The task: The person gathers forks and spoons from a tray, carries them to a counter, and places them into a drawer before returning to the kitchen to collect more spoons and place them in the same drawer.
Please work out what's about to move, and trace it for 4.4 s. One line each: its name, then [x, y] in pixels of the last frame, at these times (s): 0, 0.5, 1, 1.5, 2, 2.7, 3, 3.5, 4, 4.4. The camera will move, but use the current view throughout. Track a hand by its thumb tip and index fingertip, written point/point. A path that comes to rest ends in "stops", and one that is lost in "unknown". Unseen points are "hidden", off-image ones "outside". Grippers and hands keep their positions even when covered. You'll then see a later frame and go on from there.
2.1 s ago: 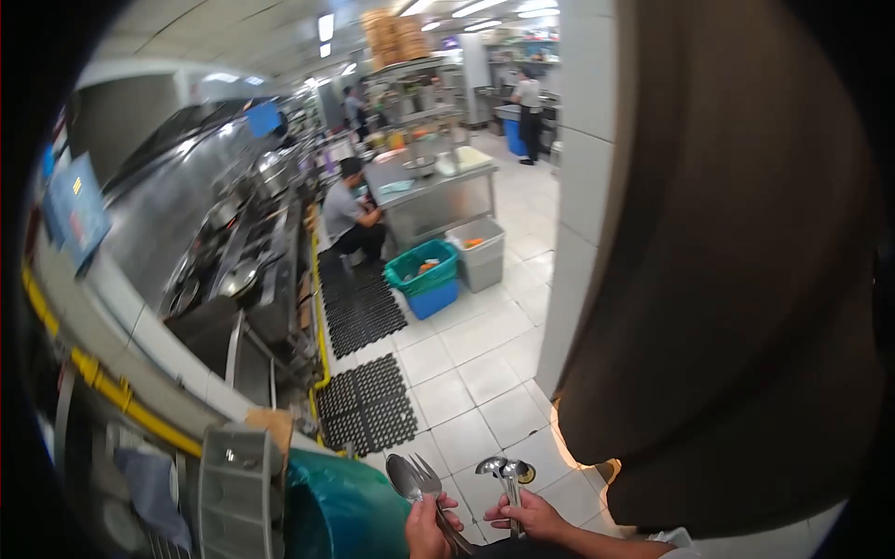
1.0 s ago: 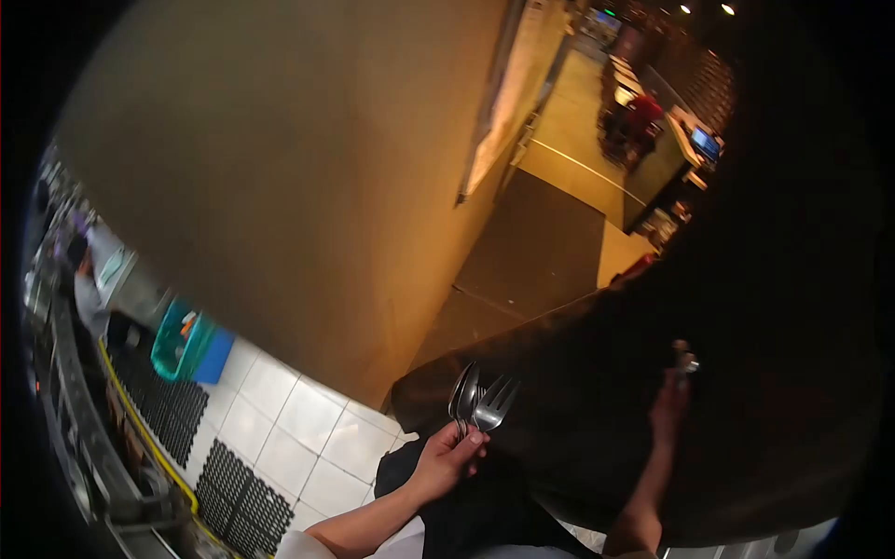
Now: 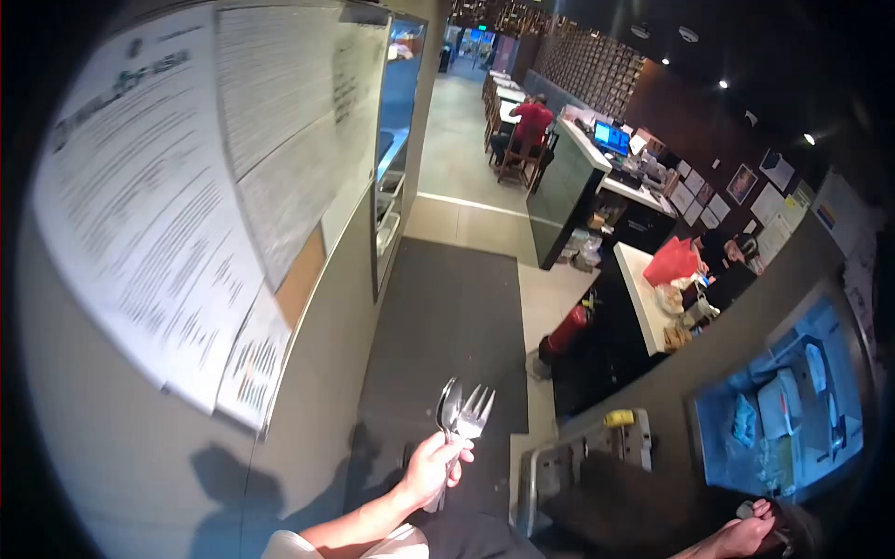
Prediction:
bunch of large serving spoons: [449, 416] [503, 270] [467, 210] [431, 185] [418, 213] [448, 202] [443, 193] [442, 193] [462, 197] [450, 186]
large serving fork: [471, 421] [515, 277] [477, 213] [439, 184] [420, 208] [444, 198] [438, 189] [448, 192] [457, 195] [444, 182]
bunch of round soup spoons: [751, 511] [737, 360] [532, 219] [453, 190] hidden hidden hidden hidden hidden hidden
left hand: [457, 439]/[467, 444] [504, 280]/[508, 290] [475, 216]/[478, 222] [438, 187]/[441, 192] [429, 209]/[431, 210] [452, 196]/[452, 195] [445, 188]/[445, 187] [448, 189]/[450, 188] [462, 193]/[460, 191] [449, 182]/[447, 180]
right hand: [763, 508]/[770, 506] [703, 353]/[711, 350] [530, 225]/[530, 230] [459, 195]/[457, 196] [388, 176]/[384, 174] [373, 191]/[370, 190] [399, 186]/[396, 190] [434, 183]/[436, 184] [362, 196]/[362, 196] [417, 184]/[416, 191]

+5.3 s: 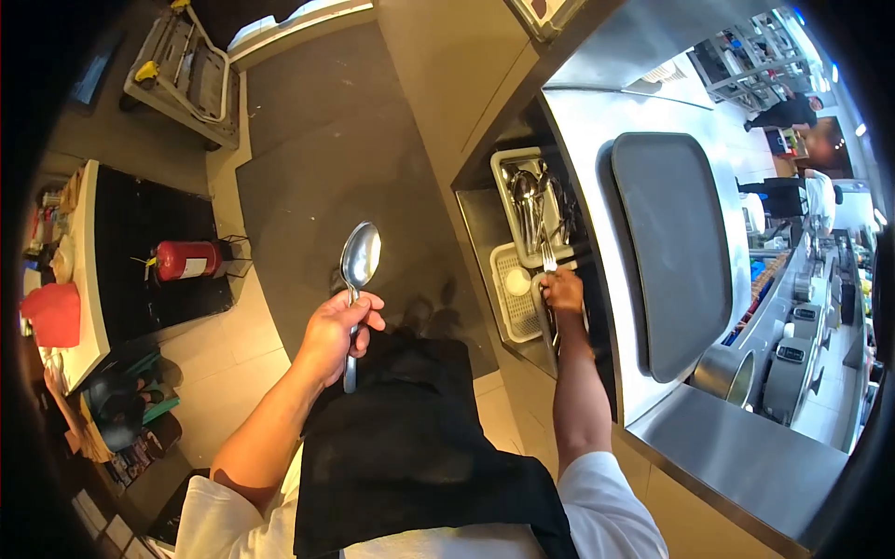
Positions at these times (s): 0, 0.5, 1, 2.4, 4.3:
bunch of large serving spoons: [357, 277] [338, 291] [342, 296] [477, 280] hidden
left hand: [364, 295]/[376, 303] [349, 312]/[361, 318] [351, 316]/[363, 322] [470, 311]/[476, 326] outside/[290, 0]
right hand: [550, 275]/[546, 271] [577, 198]/[577, 197] [569, 210]/[571, 210] [471, 286]/[445, 293] outside

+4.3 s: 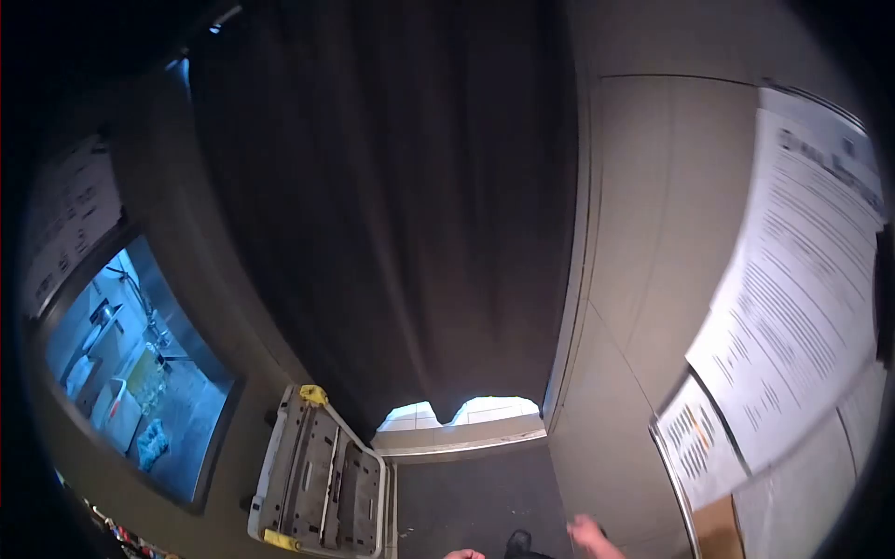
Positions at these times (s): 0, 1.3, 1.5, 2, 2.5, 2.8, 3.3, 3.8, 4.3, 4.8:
bunch of long-handled spoons: hidden hidden [487, 177] [487, 177] [489, 188] [486, 183] [483, 162] [518, 173] [574, 198] [654, 216]
left hand: outside [375, 147]/[370, 144] [380, 152]/[378, 155] [422, 169]/[419, 167] [455, 173]/[457, 172] [460, 175]/[463, 175] [469, 172]/[473, 173] [519, 169]/[525, 172] [583, 199]/[589, 202] [655, 216]/[667, 222]
right hand: [568, 522]/[576, 515] [513, 317]/[521, 325] [521, 315]/[530, 321] [484, 179]/[485, 179] [492, 192]/[494, 194] [486, 188]/[487, 190] [485, 166]/[483, 169] [518, 180]/[514, 183] [572, 204]/[567, 206] [651, 225]/[644, 226]

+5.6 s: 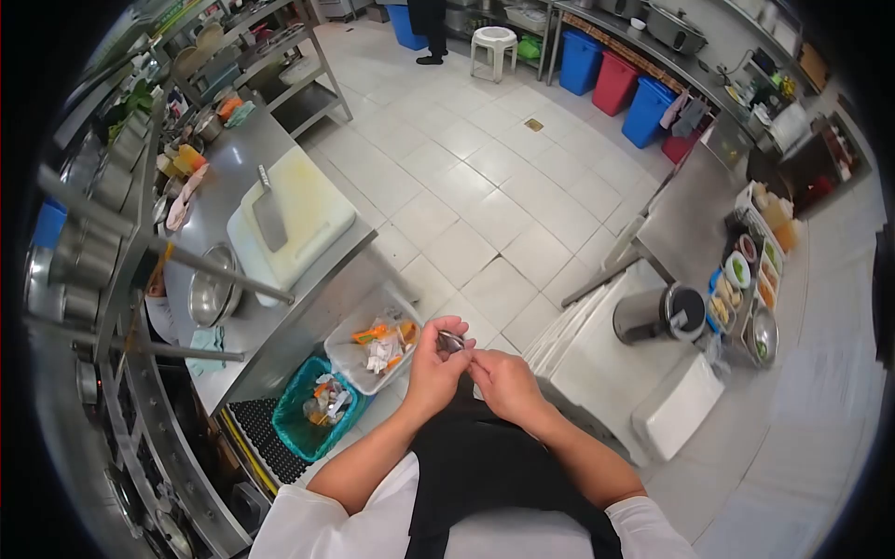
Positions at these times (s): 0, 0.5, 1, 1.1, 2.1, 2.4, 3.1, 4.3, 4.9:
bunch of long-handled spoons: [456, 345] [484, 148] [458, 52] [451, 43] outside outside outside outside outside
left hand: [467, 347]/[457, 319] [470, 138]/[474, 128] [450, 53]/[456, 57] [442, 45]/[448, 49] [385, 2]/[390, 3] outside outside outside outside
right hand: [469, 362]/[469, 355] [485, 153]/[475, 161] [463, 58]/[458, 63] [457, 50]/[452, 55] [389, 2]/[386, 6] outside/[361, 1] outside outside outside

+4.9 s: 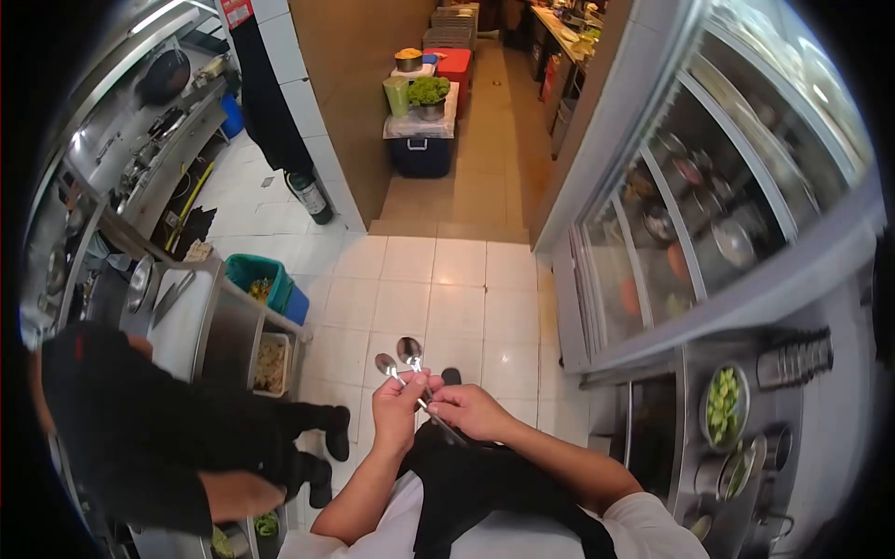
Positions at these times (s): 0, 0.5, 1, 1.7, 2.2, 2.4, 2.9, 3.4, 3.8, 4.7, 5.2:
bunch of long-handled spoons: [414, 377] [503, 183] [464, 95] [496, 60] [490, 51] [494, 42] [510, 33] [503, 21] [513, 12] [552, 18] [561, 20]
left hand: [420, 371]/[426, 369] [509, 182]/[515, 186] [470, 91]/[473, 97] [493, 57]/[498, 61] [492, 53]/[496, 57] [494, 39]/[499, 42] [509, 32]/[512, 35] [504, 21]/[506, 23] [514, 12]/[515, 13] [550, 17]/[551, 19] [560, 19]/[560, 21]
right hand: [433, 404]/[436, 409] [504, 203]/[501, 212] [476, 107]/[475, 114] [497, 64]/[494, 68] [494, 52]/[493, 56] [495, 48]/[492, 51] [509, 35]/[506, 37] [504, 24]/[504, 26] [522, 18]/[521, 20] [574, 33]/[578, 38] [579, 38]/[581, 40]

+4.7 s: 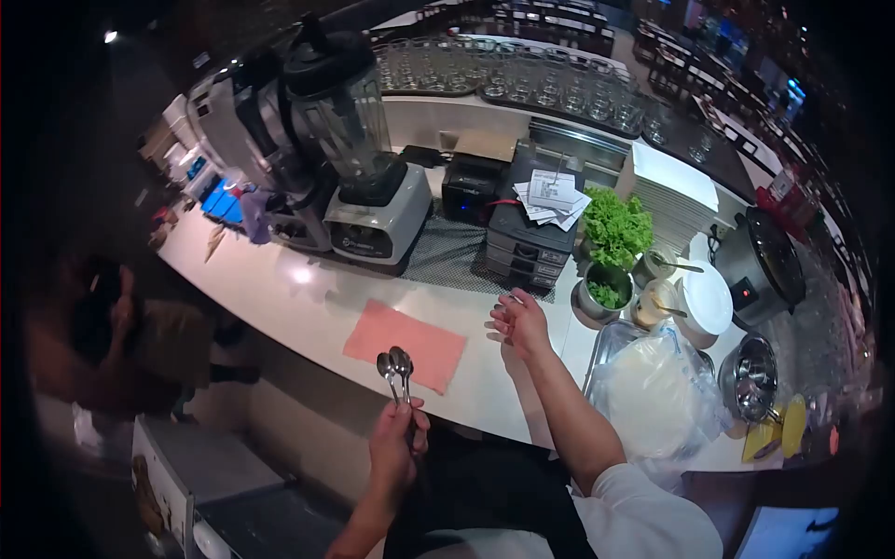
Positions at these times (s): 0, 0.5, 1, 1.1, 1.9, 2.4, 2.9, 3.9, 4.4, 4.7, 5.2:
bunch of long-handled spoons: [400, 389] [391, 310] [416, 305] [422, 305] [440, 290] [453, 314] [441, 327] [433, 325] [447, 321] stops
long-handled spoon: hidden hidden hidden hidden hidden [452, 324] [521, 345] [525, 318] hidden hidden hidden
small plastic drawer: [519, 281] [519, 281] [512, 290] [512, 298] [507, 309] [507, 309] [507, 309] [507, 309] [512, 298] [516, 292] [510, 288]
left hand: [402, 401]/[416, 401] [389, 317]/[404, 321] [413, 309]/[428, 314] [419, 309]/[434, 312] [436, 283]/[453, 279] [444, 314]/[459, 314] [434, 332]/[447, 326] [430, 331]/[442, 326] [440, 327]/[453, 321] stops
right hand: [506, 299]/[513, 289] [522, 284]/[524, 282] [516, 300]/[510, 304] [512, 312]/[506, 318] [452, 350]/[451, 356] [487, 364]/[477, 373] [537, 362]/[526, 371] [530, 331]/[531, 325] [524, 304]/[519, 304] [524, 298]/[522, 296] [522, 287]/[521, 285]

